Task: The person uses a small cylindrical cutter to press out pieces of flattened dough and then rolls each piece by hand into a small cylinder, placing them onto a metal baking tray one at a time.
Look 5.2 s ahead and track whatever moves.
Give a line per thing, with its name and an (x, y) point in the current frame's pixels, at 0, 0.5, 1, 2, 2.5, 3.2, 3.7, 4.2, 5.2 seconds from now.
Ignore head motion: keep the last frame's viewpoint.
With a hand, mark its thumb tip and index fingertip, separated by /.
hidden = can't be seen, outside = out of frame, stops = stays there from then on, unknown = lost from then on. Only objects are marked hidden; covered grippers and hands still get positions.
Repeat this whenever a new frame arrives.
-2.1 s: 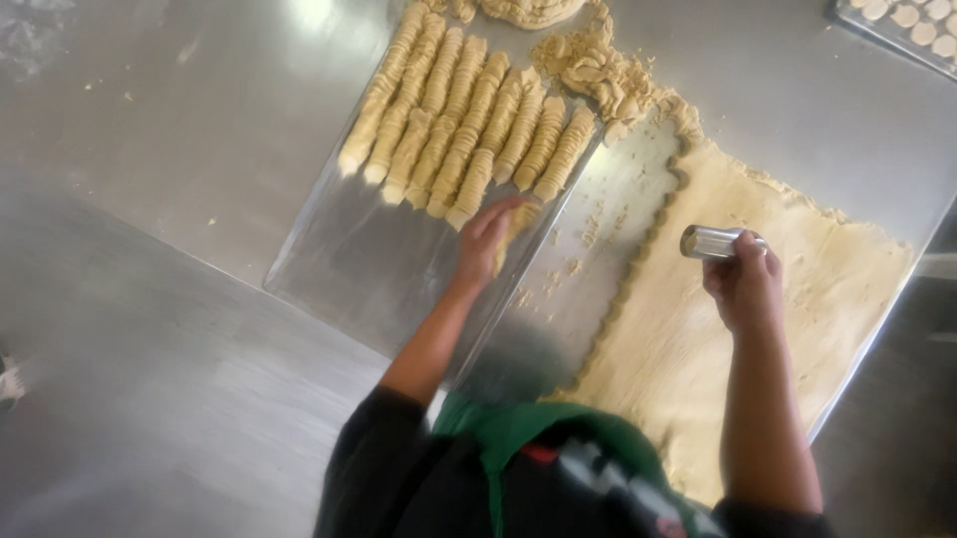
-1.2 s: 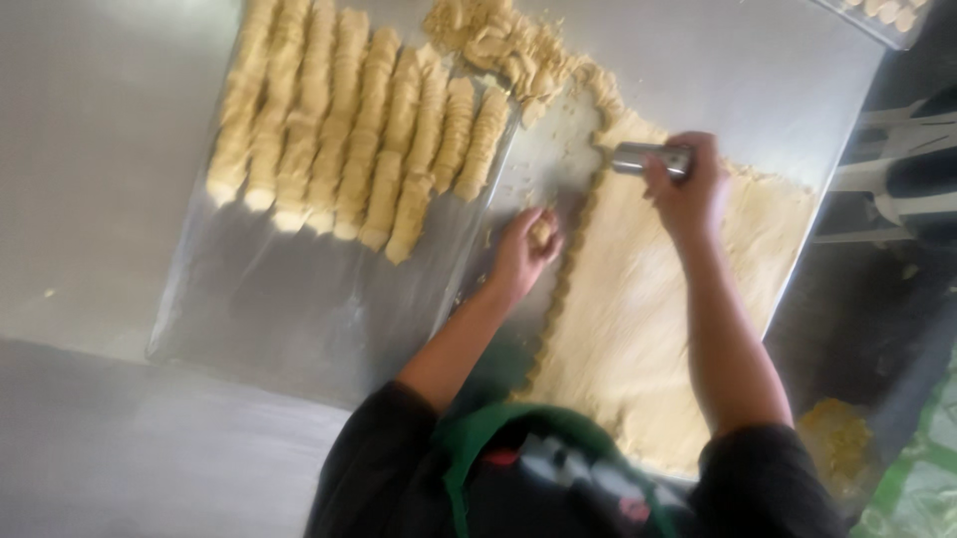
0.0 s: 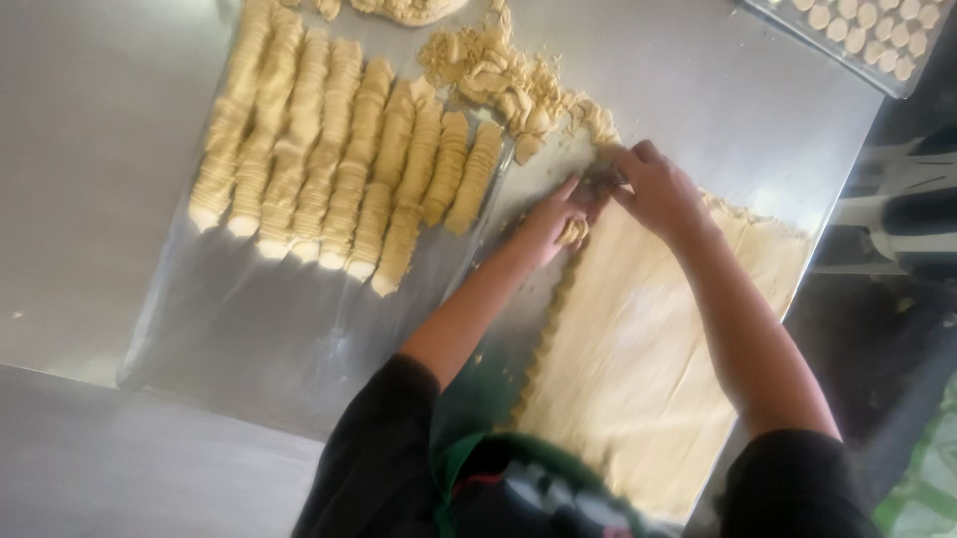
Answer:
cylindrical metal dough cutter: (604, 178) (672, 146) (684, 147) (630, 167) (633, 221) (657, 337) (650, 345) (570, 379) (552, 373)
stack of dough rounds: (573, 232) (569, 187) (575, 198) (590, 220) (505, 253) (492, 300) (484, 330) (474, 356) (545, 390)
left hand: (585, 213)/(580, 176) (591, 153)/(613, 162) (586, 177)/(597, 166) (606, 195)/(605, 154) (511, 231)/(531, 222) (550, 216)/(551, 209) (488, 310)/(501, 300) (461, 326)/(493, 330) (541, 402)/(530, 363)
right hand: (604, 183)/(616, 143) (674, 140)/(693, 127) (682, 144)/(701, 135) (632, 153)/(645, 169) (622, 212)/(651, 202) (671, 330)/(665, 330) (689, 337)/(662, 330) (564, 385)/(579, 372) (548, 392)/(553, 361)

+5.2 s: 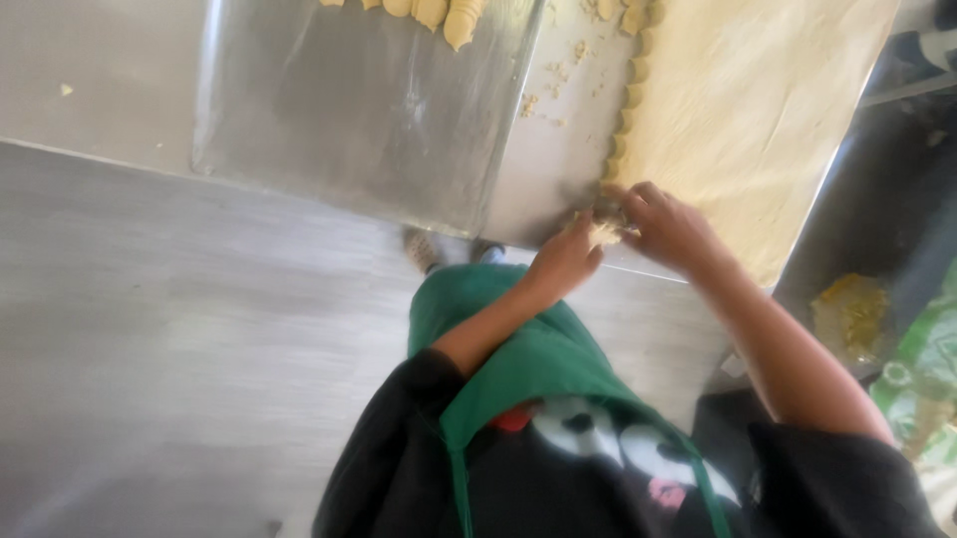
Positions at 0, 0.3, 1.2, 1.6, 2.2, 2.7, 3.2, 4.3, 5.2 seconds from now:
cylindrical metal dough cutter: (612, 212) (615, 193) (693, 120) (653, 147) (617, 172) (749, 146) (621, 195) (663, 161) (735, 134)
stack of dough rounds: (603, 235) (591, 223) (516, 192) (503, 205) (512, 194) (549, 195) (542, 194) (575, 220) (546, 192)
left hand: (598, 247)/(585, 207) (592, 235)/(578, 194) (506, 167)/(520, 145) (481, 177)/(511, 160) (502, 162)/(527, 152) (542, 167)/(567, 154) (523, 165)/(560, 156) (581, 188)/(611, 180) (529, 155)/(561, 154)
right hand: (608, 233)/(613, 198) (616, 187)/(619, 190) (728, 84)/(709, 91) (586, 118)/(594, 103) (574, 157)/(585, 143) (798, 122)/(773, 116) (612, 198)/(631, 182) (669, 143)/(673, 139) (748, 117)/(754, 114)

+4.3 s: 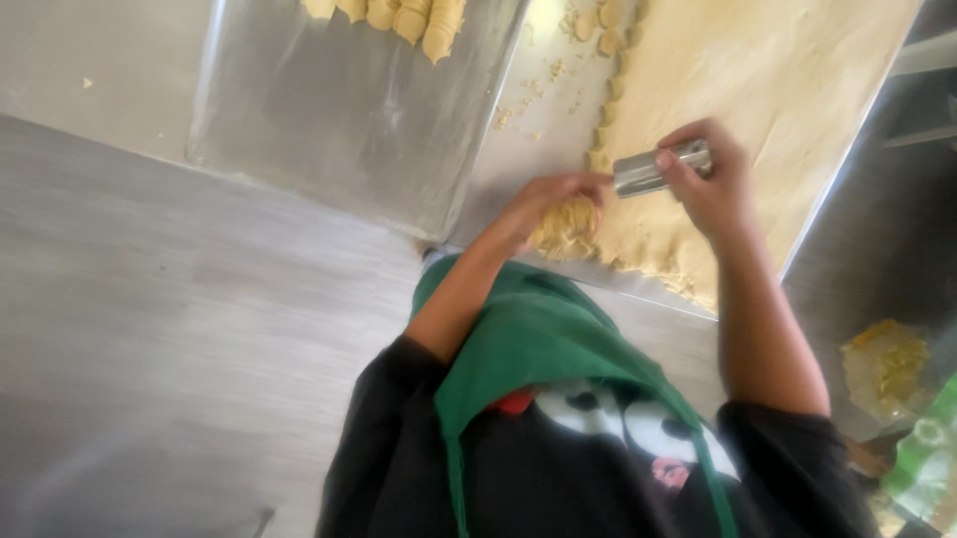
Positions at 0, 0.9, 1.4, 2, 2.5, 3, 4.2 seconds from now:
cylindrical metal dough cutter: (659, 169) (735, 148) (578, 135) (645, 181) (654, 190) (623, 179) (631, 133)
stack of dough rounds: (565, 220) (539, 187) (494, 172) (546, 164) (526, 186) (540, 196) (556, 162)
left hand: (574, 187)/(606, 183) (526, 148)/(559, 151) (466, 145)/(510, 132) (530, 168)/(580, 131) (494, 144)/(556, 137) (519, 167)/(559, 159) (512, 112)/(590, 114)
right hand: (668, 150)/(673, 148) (750, 132)/(756, 129) (578, 123)/(580, 116) (587, 141)/(598, 129) (698, 154)/(690, 156) (613, 179)/(635, 168) (630, 119)/(654, 96)

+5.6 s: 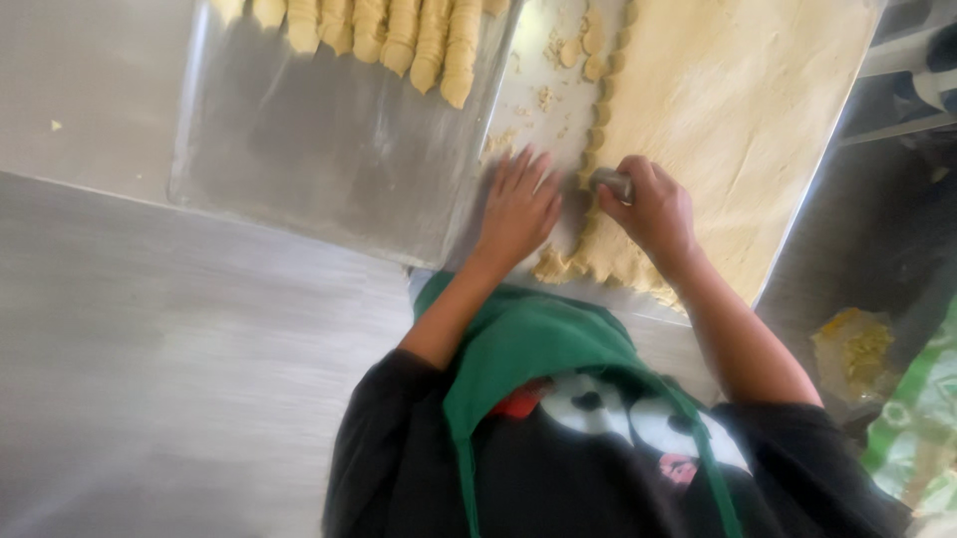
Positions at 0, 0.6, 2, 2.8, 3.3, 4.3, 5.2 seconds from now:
cylindrical metal dough cutter: (612, 185) (600, 171) (609, 159) (597, 161) (630, 156) (627, 144) (698, 125)
stack of dough rounds: hidden hidden (554, 195) (581, 220) (561, 188) (576, 212) (571, 174)
left hand: (557, 199)/(555, 175) (570, 200)/(578, 187) (551, 164)/(579, 161) (590, 198)/(582, 165) (566, 155)/(594, 150) (580, 170)/(601, 164) (572, 153)/(596, 131)
right hand: (603, 189)/(623, 175) (604, 178)/(610, 148) (600, 163)/(619, 142) (601, 171)/(597, 133) (631, 158)/(645, 133) (612, 145)/(639, 131) (686, 118)/(717, 96)

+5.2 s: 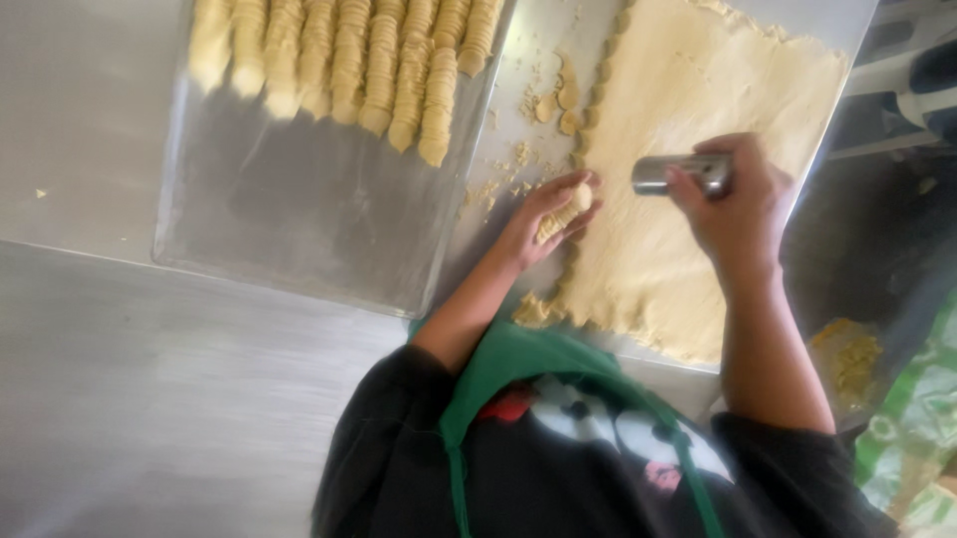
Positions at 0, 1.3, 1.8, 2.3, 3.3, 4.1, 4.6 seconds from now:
cylindrical metal dough cutter: (680, 176) (640, 177) (665, 161) (752, 162) (604, 185) (663, 128) (656, 115)
stack of dough rounds: (564, 212) hidden (560, 205) (589, 211) (582, 157) (516, 71) (516, 71)
left hand: (565, 193)/(588, 174) (609, 199)/(622, 175) (560, 167)/(598, 149) (580, 164)/(629, 157) (590, 171)/(578, 133) (578, 206)/(579, 195) (628, 170)/(624, 155)
right hand: (670, 170)/(698, 152) (665, 153)/(647, 174) (664, 152)/(692, 132) (748, 141)/(778, 131) (608, 164)/(602, 117) (650, 131)/(675, 113) (640, 122)/(670, 94)

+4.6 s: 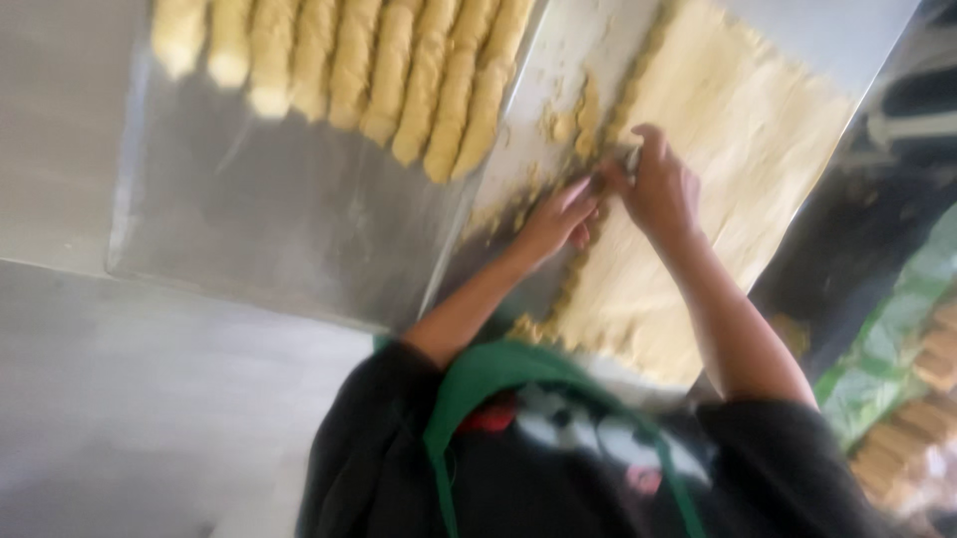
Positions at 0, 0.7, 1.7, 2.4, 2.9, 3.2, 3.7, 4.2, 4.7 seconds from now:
cylindrical metal dough cutter: (625, 160) (629, 188) (618, 166) (657, 165) (644, 150) (644, 132) (656, 143) (713, 155) (649, 123)
stack of dough rounds: hidden (600, 194) (586, 228) (587, 183) (570, 197) (589, 203) (607, 193) (595, 188) (582, 194)
left hand: (592, 212)/(589, 190) (592, 162)/(623, 172) (602, 201)/(595, 167) (588, 156)/(609, 147) (567, 168)/(598, 163) (598, 168)/(614, 153) (619, 154)/(626, 129) (594, 158)/(628, 139) (577, 151)/(618, 157)
right hand: (608, 165)/(641, 140) (636, 180)/(656, 171) (614, 178)/(634, 137) (657, 156)/(681, 140) (631, 149)/(658, 139) (632, 116)/(653, 113) (669, 128)/(642, 140) (710, 139)/(733, 129) (638, 120)/(665, 105)

